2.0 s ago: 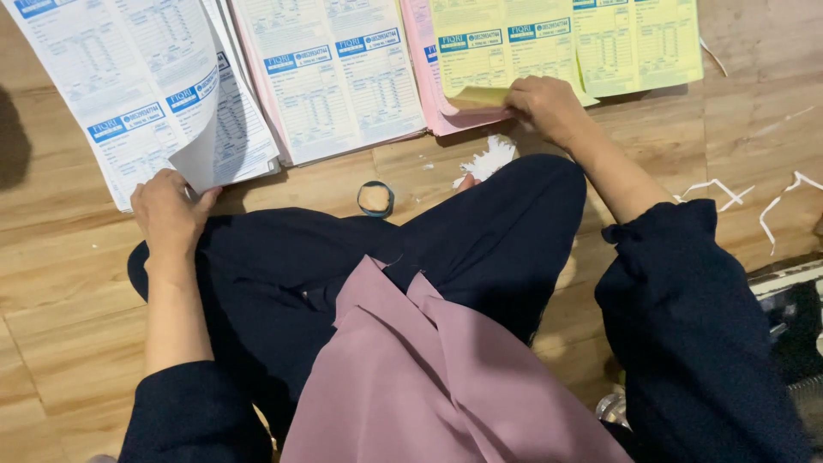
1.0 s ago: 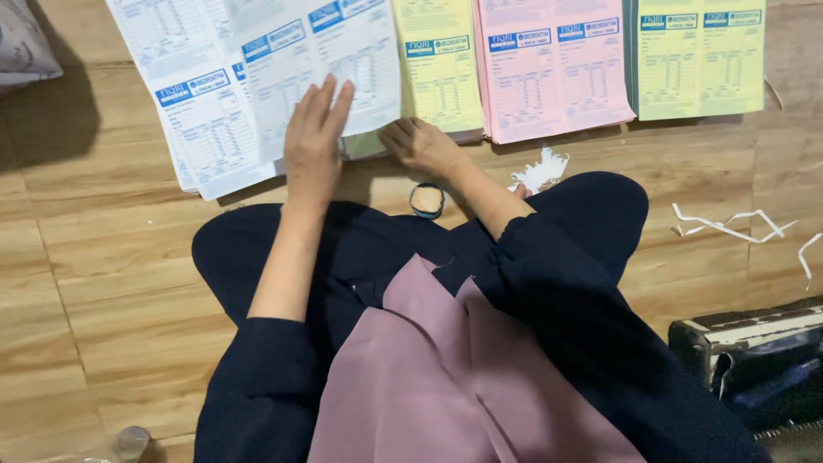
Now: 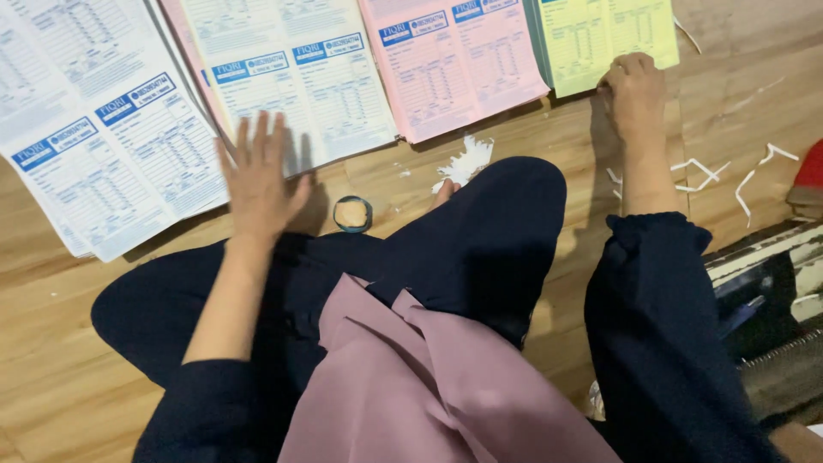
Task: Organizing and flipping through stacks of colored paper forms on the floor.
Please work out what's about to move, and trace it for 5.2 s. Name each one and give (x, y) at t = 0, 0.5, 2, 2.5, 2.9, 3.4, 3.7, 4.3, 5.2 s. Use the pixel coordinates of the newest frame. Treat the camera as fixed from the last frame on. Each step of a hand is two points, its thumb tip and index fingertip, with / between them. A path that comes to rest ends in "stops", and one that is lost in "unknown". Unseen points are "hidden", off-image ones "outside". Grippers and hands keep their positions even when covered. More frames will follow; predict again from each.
white form sheet: (103, 118) (80, 120) (77, 121) (69, 124) (37, 128) (36, 146) (59, 136) (290, 69) (302, 83)
yellow form sheet: (608, 41) (611, 32) (463, 45) (469, 18) (279, 93) (268, 103) (288, 96) (332, 142) hidden
pink form sheet: (457, 64) (457, 64) (406, 94) (405, 34) (199, 119) (194, 120) (197, 121) hidden hidden
left hand: (310, 176)/(279, 116) (159, 218)/(161, 216) (148, 213)/(134, 217) (115, 207)/(105, 224) (54, 224)/(67, 239) (65, 219)/(60, 187) (95, 199)/(98, 195) (310, 118)/(321, 113) (341, 149)/(342, 128)
right hand: (603, 90)/(607, 79) (608, 74)/(612, 76) (470, 103)/(481, 101) (459, 34)/(464, 4) (262, 160)/(267, 161) (286, 157)/(287, 163) (343, 163)/(360, 95) (368, 115)/(339, 85) (556, 96)/(584, 38)

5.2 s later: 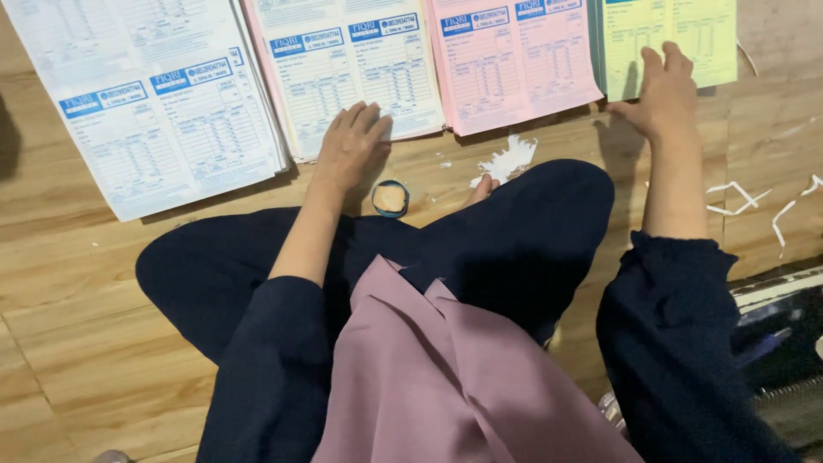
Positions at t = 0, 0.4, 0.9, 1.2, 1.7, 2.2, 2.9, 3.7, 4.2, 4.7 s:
white form sheet: (154, 96) (154, 96) (154, 96) (149, 83) (141, 90) (143, 89) (145, 103) (117, 110) (301, 72) (349, 74)
yellow form sheet: (669, 41) (669, 61) (679, 43) (634, 24) (533, 43) (525, 36) (532, 12) (338, 74) (405, 55) hidden
pink form sheet: (517, 62) (517, 62) (517, 62) (517, 62) (455, 84) (475, 92) (467, 23) (258, 91) hidden hidden
left hand: (382, 141)/(386, 121) (310, 148)/(311, 126) (211, 170)/(189, 144) (215, 194)/(189, 146) (192, 180)/(190, 173) (187, 178)/(183, 172) (187, 184)/(181, 185) (180, 167)/(182, 130) (326, 128)/(348, 103) (390, 150)/(397, 109)
right hand: (607, 106)/(644, 50) (645, 109)/(669, 81) (691, 58)/(693, 53) (639, 20)/(632, 40) (536, 101)/(539, 101) (536, 100)/(548, 92) (519, 64)/(509, 58) (351, 141)/(340, 127) (378, 151)/(393, 118) (556, 109)/(562, 82)

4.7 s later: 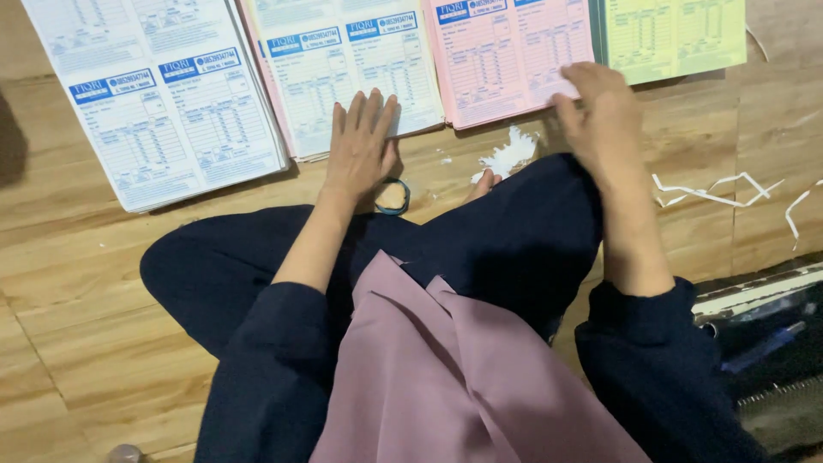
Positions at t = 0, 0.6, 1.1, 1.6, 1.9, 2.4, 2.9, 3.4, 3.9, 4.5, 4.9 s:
white form sheet: (157, 93) (157, 93) (150, 77) (148, 76) (147, 80) (134, 81) (143, 81) (144, 91) (131, 89) (143, 93) (262, 55)
yellow form sheet: (675, 39) (675, 39) (673, 27) (665, 33) (691, 19) (512, 34) (523, 36) (519, 5) (360, 37) (332, 65) (332, 65)
pink form sheet: (512, 58) (512, 58) (512, 58) (512, 58) (512, 58) (512, 58) (444, 70) (491, 61) (379, 75) (245, 91) hidden
left hand: (387, 145)/(394, 104) (401, 232)/(386, 192) (223, 176)/(203, 175) (191, 185)/(190, 168) (199, 179)/(184, 183) (188, 177)/(175, 191) (187, 174)/(182, 173) (183, 171)/(180, 174) (156, 170)/(151, 135) (163, 166)/(160, 134) (268, 121)/(288, 88)
right hand: (550, 101)/(556, 75) (396, 244)/(389, 188) (610, 59)/(628, 64) (664, 72)/(654, 68) (723, 2)/(736, 16) (508, 74)/(480, 87) (519, 91)/(511, 95) (532, 64)/(538, 55) (343, 114)/(331, 110) (351, 160)/(332, 107) (391, 140)/(388, 78)

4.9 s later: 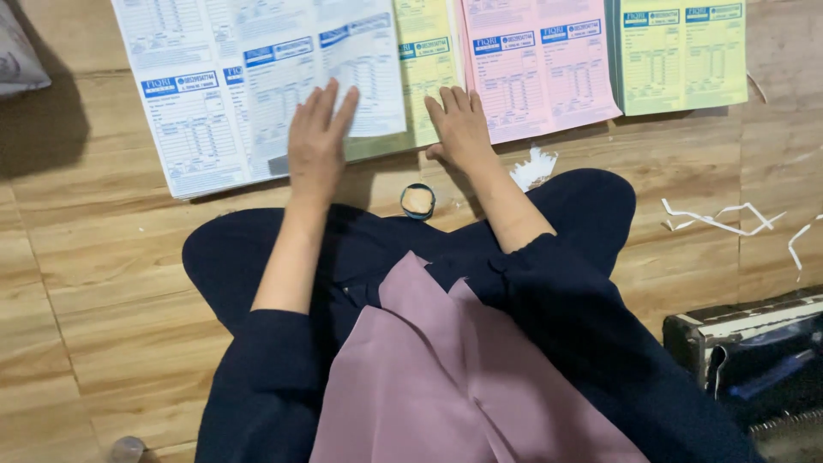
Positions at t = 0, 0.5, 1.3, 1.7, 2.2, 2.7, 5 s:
white form sheet: (319, 67) (388, 79) (383, 74) (383, 74) (383, 74) (383, 74) hidden
white form sheet: (183, 96) (183, 96) (224, 70) (216, 78) (202, 77) (184, 66) (377, 14)
yellow form sheet: (683, 55) (683, 55) (711, 42) (576, 54) (572, 49) (507, 21) outside
pink form sheet: (540, 67) (540, 67) (540, 67) (540, 67) (482, 77) hidden hidden
left hand: (324, 123)/(350, 93) (416, 143)/(436, 106) (236, 179)/(235, 165) (228, 175)/(227, 180) (234, 172)/(212, 184) (202, 148)/(200, 154) (422, 143)/(405, 78)
right hand: (428, 152)/(431, 95) (635, 114)/(675, 61) (689, 29)/(683, 36) (558, 105)/(553, 107) (548, 113)/(556, 112) (455, 67)/(445, 54) unknown

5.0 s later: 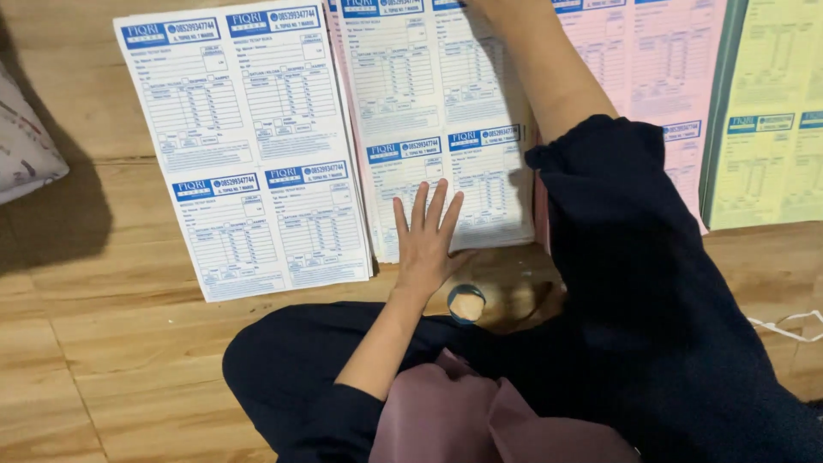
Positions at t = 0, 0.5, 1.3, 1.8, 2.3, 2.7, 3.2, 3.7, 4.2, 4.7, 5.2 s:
white form sheet: (437, 122) (442, 137) (452, 173) stops
white form sheet: (242, 152) (242, 152) (242, 152) (242, 152) (242, 152) (242, 152) (248, 152) (238, 155) (238, 164) (236, 162) (237, 174)
yellow form sheet: (774, 116) (774, 116) (774, 116) (774, 116) (774, 116) (774, 116) (764, 143) (817, 165) (624, 150) (618, 129) (619, 114)
pink form sheet: (656, 77) (656, 77) (656, 77) (656, 77) (656, 77) (656, 77) (656, 77) (656, 77) (656, 77) (544, 174) (582, 148)
left hand: (472, 252)/(463, 192) (477, 254)/(464, 194) (404, 273)/(375, 230) (452, 318)/(441, 281) (404, 299)/(388, 296) (275, 300)/(251, 254) (268, 276)/(248, 279) (268, 271)/(237, 284) (267, 278)/(260, 277) (263, 280)/(256, 281) (254, 278)/(251, 286)

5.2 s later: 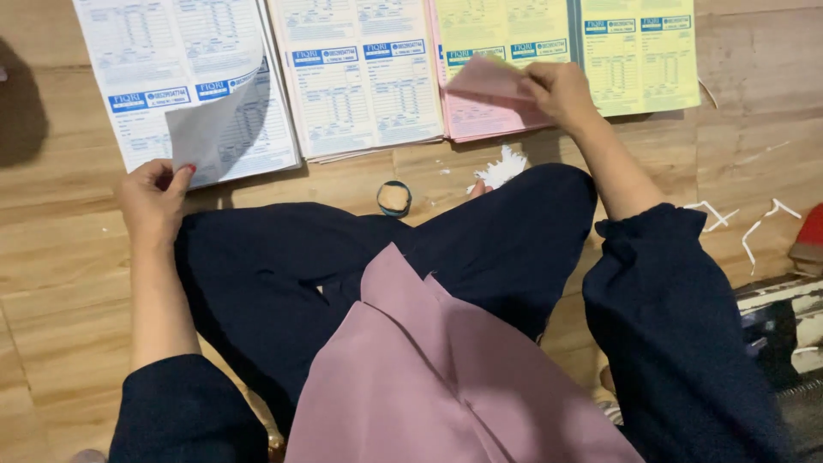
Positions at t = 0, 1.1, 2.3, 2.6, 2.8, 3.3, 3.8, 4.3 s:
white form sheet: (174, 84) (358, 66) stops
white form sheet: (264, 135) (264, 135) (197, 71) (189, 77) (184, 64) (176, 62) (177, 68) (171, 72)
yellow form sheet: (504, 32) hidden (438, 94) stops
yellow form sheet: (640, 55) (640, 55) (653, 83) (653, 75) (651, 72) (654, 73) (684, 62) (545, 57)
left hand: (189, 168)/(186, 177) (370, 127)/(389, 115) (208, 177)/(205, 171) (205, 178)/(192, 176) (214, 179)/(186, 181) (201, 174)/(177, 186) (193, 171)/(179, 179) (197, 171)/(184, 180)
right hand: (523, 86)/(516, 85) (414, 136)/(415, 83) (639, 122)/(637, 121) (630, 128)/(641, 93) (638, 118)/(636, 108) (639, 113)/(655, 115) (705, 56)/(703, 53) (530, 118)/(527, 114)

